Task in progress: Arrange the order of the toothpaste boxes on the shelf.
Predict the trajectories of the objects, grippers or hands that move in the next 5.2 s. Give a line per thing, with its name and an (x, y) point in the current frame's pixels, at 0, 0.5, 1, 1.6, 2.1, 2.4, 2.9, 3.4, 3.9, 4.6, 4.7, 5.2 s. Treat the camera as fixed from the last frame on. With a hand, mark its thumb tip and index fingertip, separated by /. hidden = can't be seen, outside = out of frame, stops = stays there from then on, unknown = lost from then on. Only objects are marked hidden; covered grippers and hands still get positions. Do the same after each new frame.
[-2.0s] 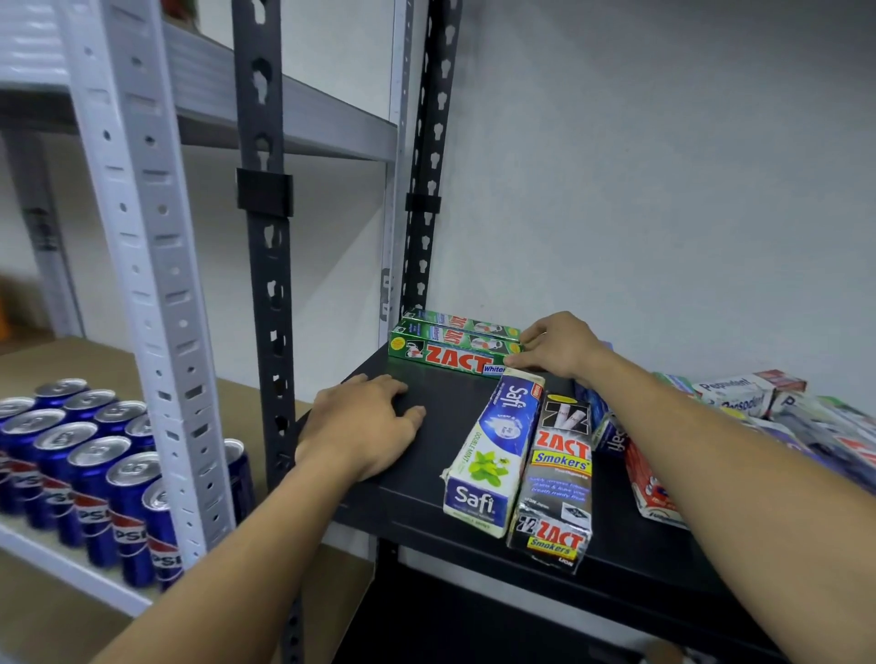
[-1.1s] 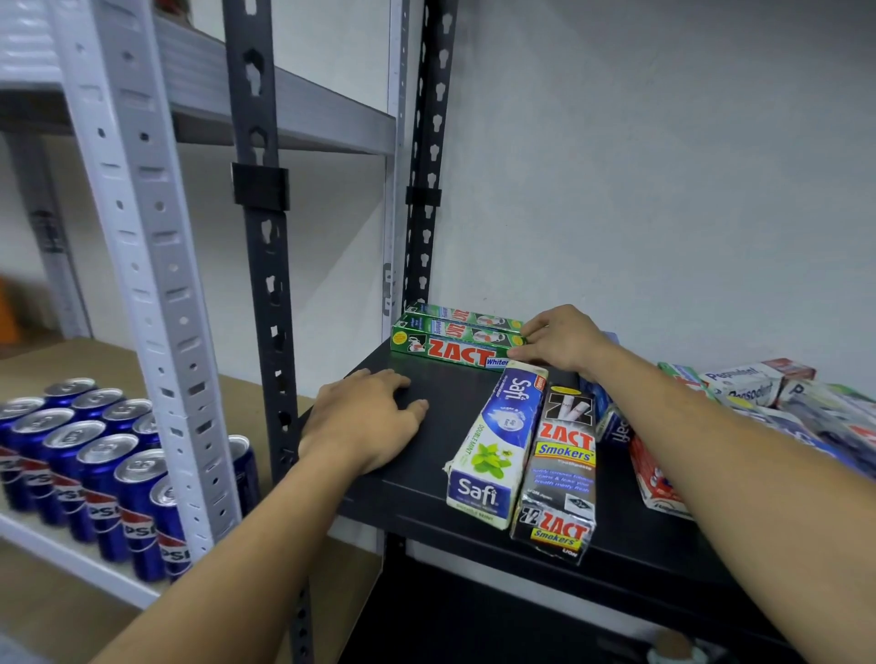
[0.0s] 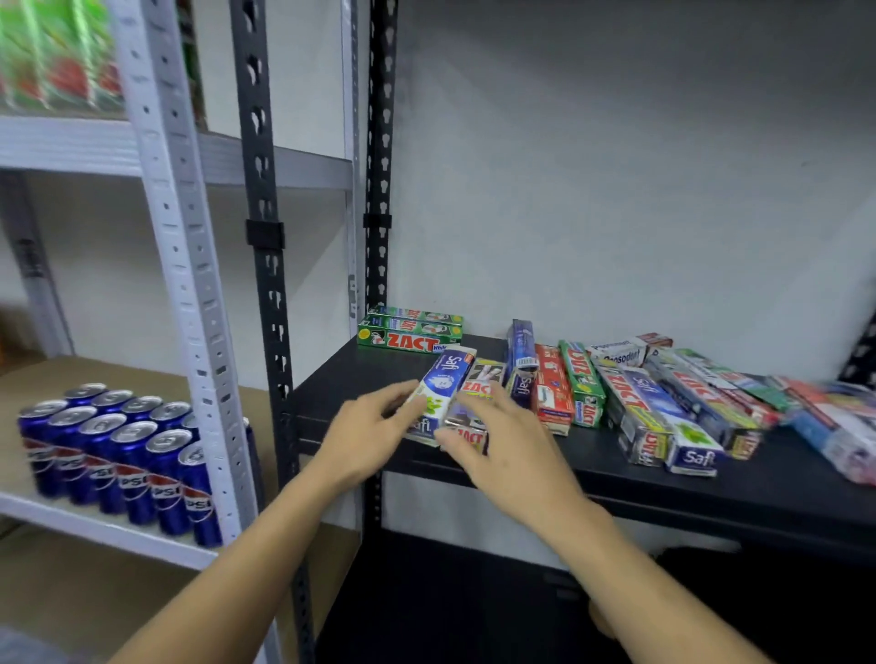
blue and white Safi toothpaste box: (438, 390) (450, 401) (506, 413) (520, 409) (511, 408) stops
silver Zact Smokers toothpaste box: (475, 397) (490, 398) (628, 360) (665, 385) stops
green Zact Whitening toothpaste box: (580, 382) (580, 382) (580, 382) (580, 382) (580, 382) (591, 385) (619, 436) (643, 435) (665, 390) (421, 330) (418, 326) (416, 346)
left hand: (423, 398)/(421, 380) (444, 427)/(437, 397) (514, 442)/(495, 408) (488, 380)/(469, 365) (477, 398)/(465, 383) (476, 398)/(463, 384) (475, 401)/(463, 387) (474, 402)/(462, 389) (461, 403)/(445, 391) (364, 342)/(357, 341) (367, 341)/(361, 332) (377, 347)/(365, 334)
right hand: (437, 430)/(451, 396) (493, 426)/(484, 393) (649, 396)/(645, 357) (667, 395)/(671, 367) (577, 397)/(580, 385) (590, 411)/(595, 415) (618, 481)/(631, 443) (673, 458)/(688, 427) (722, 410)/(738, 382) (466, 311)/(471, 309) (460, 310)/(464, 313) (461, 376)/(472, 360)

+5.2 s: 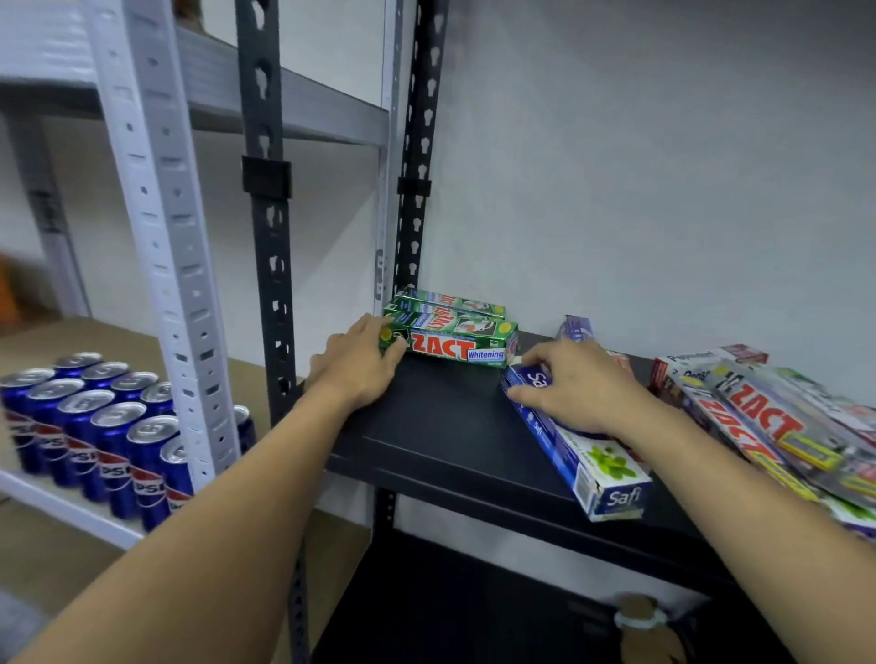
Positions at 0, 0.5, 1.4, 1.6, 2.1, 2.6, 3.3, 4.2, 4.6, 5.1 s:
blue and white Safi toothpaste box: (575, 440) (590, 437) (597, 419) stops
left hand: (404, 338)/(390, 320) (403, 335)/(390, 323) (393, 333)/(373, 314) (392, 334)/(371, 313) (391, 337)/(370, 314) (386, 336)/(367, 314) (428, 342)/(413, 305) (747, 493)/(677, 410) (706, 440)/(626, 405) (709, 444)/(675, 412)
right hand: (508, 384)/(520, 364) (529, 370)/(543, 348) (489, 355)/(501, 358) (488, 355)/(500, 356) (490, 356)/(500, 357) (491, 356)/(501, 357) (551, 359)/(555, 347) (842, 444)/(796, 413) outside outside

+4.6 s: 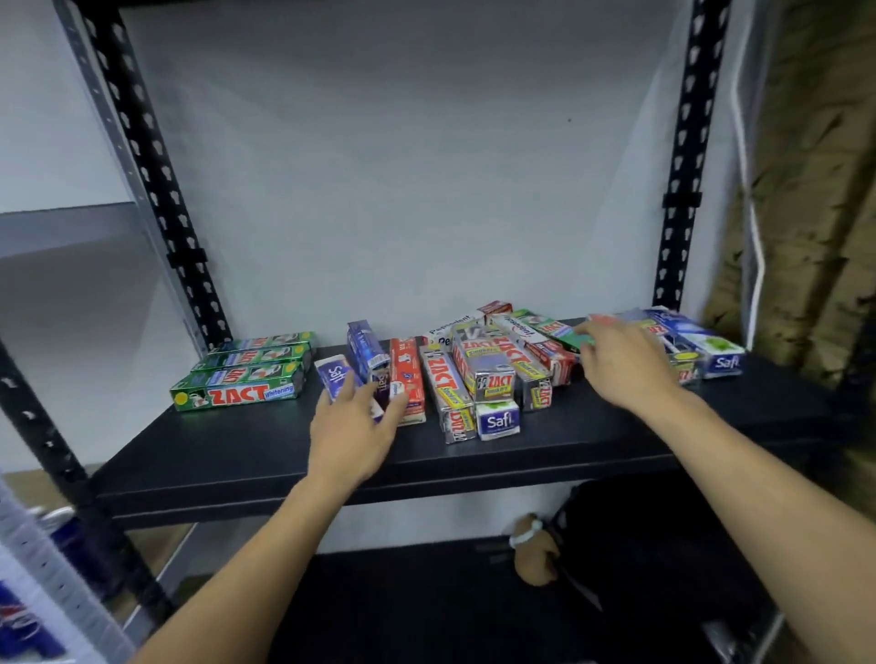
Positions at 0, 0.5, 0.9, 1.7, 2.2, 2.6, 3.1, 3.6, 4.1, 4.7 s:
green Zact Whitening toothpaste box: (552, 330) (550, 329) (563, 326) (371, 320) (255, 367) (258, 429) (240, 432) (225, 432) (221, 414) (223, 413)
left hand: (405, 392)/(378, 383) (402, 395)/(401, 378) (402, 395)/(401, 380) (361, 310)/(352, 301) (224, 372)/(225, 337) (231, 417)/(254, 391) (204, 428)/(206, 412) (159, 432)/(163, 416) (158, 404)/(147, 398) (164, 404)/(144, 396)
right hand: (588, 343)/(580, 332) (577, 358)/(580, 337) (581, 334)/(589, 334) (398, 369)/(404, 332) (298, 383)/(310, 350) (301, 390)/(294, 368) (291, 410)/(303, 378) (255, 412)/(291, 412) (257, 399)/(280, 390) (266, 399)/(277, 391)

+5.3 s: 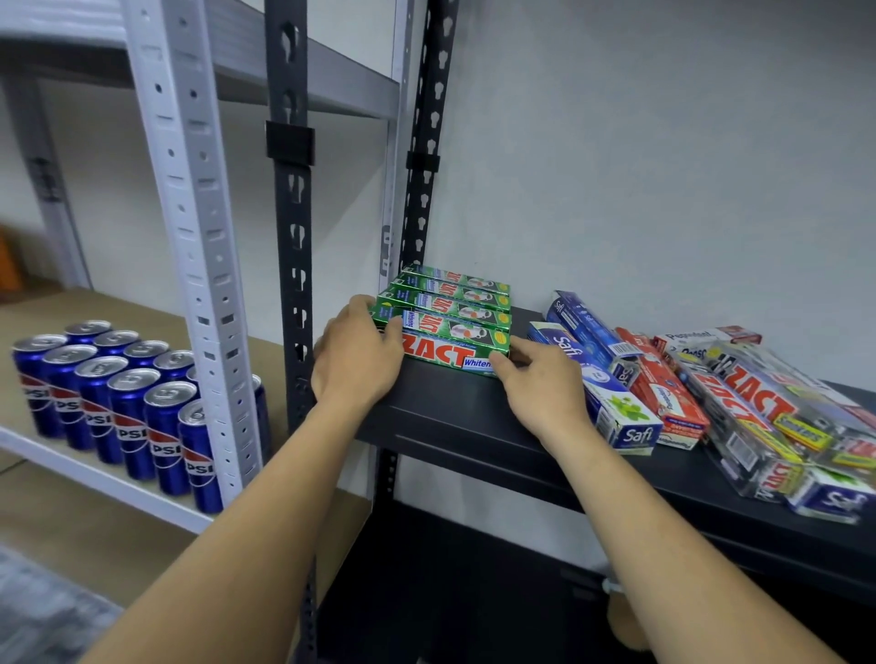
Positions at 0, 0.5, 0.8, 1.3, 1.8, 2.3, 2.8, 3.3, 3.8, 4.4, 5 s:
silver Zact Smokers toothpaste box: (786, 403) (786, 403) (786, 403) (786, 403) (794, 393) outside outside outside outside hidden hidden
red toothpaste box: (661, 387) (661, 387) (661, 387) (661, 387) (661, 387) (661, 387) (655, 374) (661, 365) (669, 345) (831, 403) (830, 395)
silver Zact Smokers toothpaste box: (736, 426) (736, 426) (736, 426) (736, 426) (736, 426) (736, 426) (736, 426) (736, 426) (797, 398) outside outside
left hand: (395, 312)/(370, 298) (395, 312)/(369, 296) (396, 313)/(369, 298) (419, 319)/(409, 292) (689, 404)/(618, 358) (723, 419)/(683, 368) (719, 405)/(671, 397) (775, 370)/(718, 352) (768, 326)/(734, 316) outside outside/(842, 370)
right hand: (496, 349)/(499, 337) (495, 350)/(499, 338) (494, 352)/(499, 339) (550, 368)/(547, 340) (816, 416)/(812, 391) outside outside (755, 477)/(767, 429) outside/(870, 367) outside outside

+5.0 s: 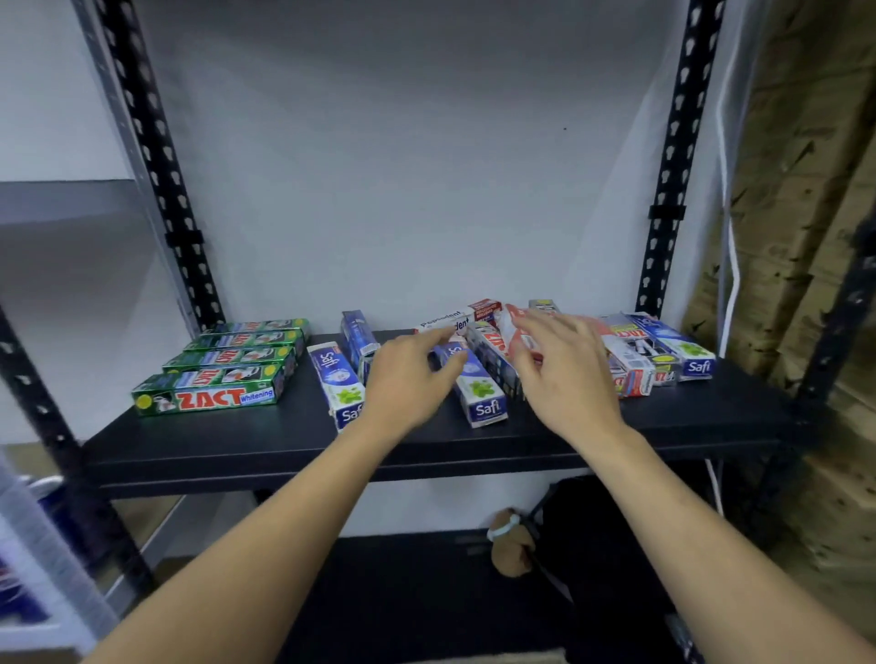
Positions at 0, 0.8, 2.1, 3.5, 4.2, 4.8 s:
blue and white Safi toothpaste box: (339, 385) (339, 385) (339, 385) (339, 385) (327, 386) (346, 361)
blue and white Safi toothpaste box: (360, 341) (356, 342) (352, 322) stops
left hand: (464, 350)/(454, 327) (254, 373)/(245, 352) (253, 373)/(247, 360) (252, 374)/(250, 361) (248, 373)/(241, 363) (245, 372)/(241, 366)
right hand: (519, 342)/(516, 321) (352, 348)/(381, 359) (376, 322)/(369, 301) (353, 330)/(358, 323) (302, 386)/(341, 378) (383, 360)/(363, 350)

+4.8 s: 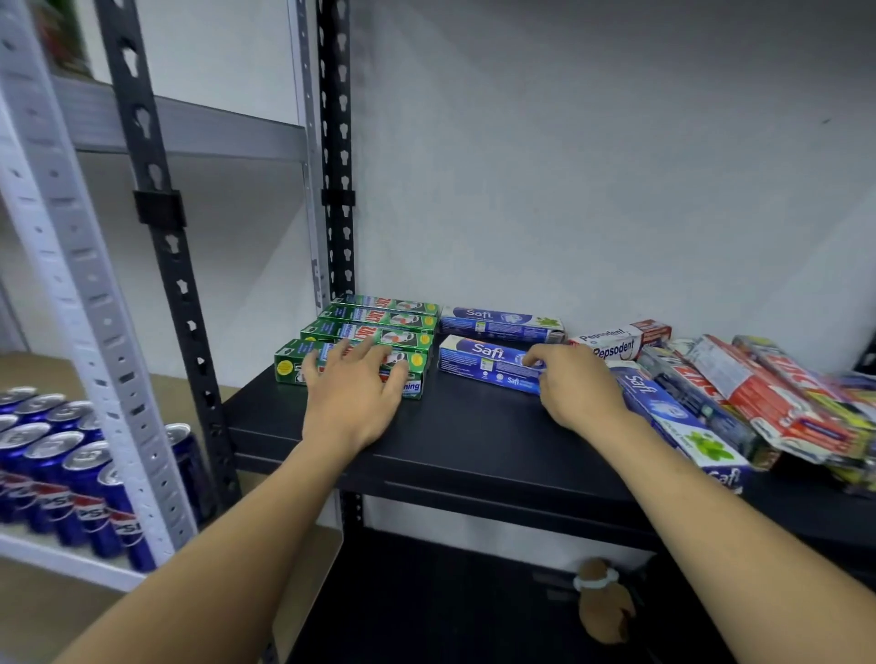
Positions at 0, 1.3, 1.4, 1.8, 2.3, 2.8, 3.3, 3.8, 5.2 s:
blue and white Safi toothpaste box: (504, 366) (499, 341) (499, 341) (499, 340) (497, 341) (498, 341) (501, 342) (512, 345) (512, 345)
blue and white Safi toothpaste box: (675, 423) (675, 423) (675, 423) (675, 423) (675, 423) (675, 423) (675, 423) (636, 396) (567, 418)
left hand: (400, 357)/(387, 347) (399, 358)/(390, 349) (399, 357)/(390, 348) (398, 358)/(390, 347) (401, 358)/(390, 348) (401, 358)/(390, 348) (402, 357)/(394, 340) (509, 427)/(500, 402) (508, 406)/(486, 372)
right hand: (551, 375)/(525, 357) (543, 355)/(523, 336) (539, 356)/(520, 338) (534, 352)/(544, 334) (539, 347)/(542, 332) (545, 345)/(540, 334) (538, 368)/(538, 344) (635, 422)/(637, 394) (631, 442)/(635, 399)

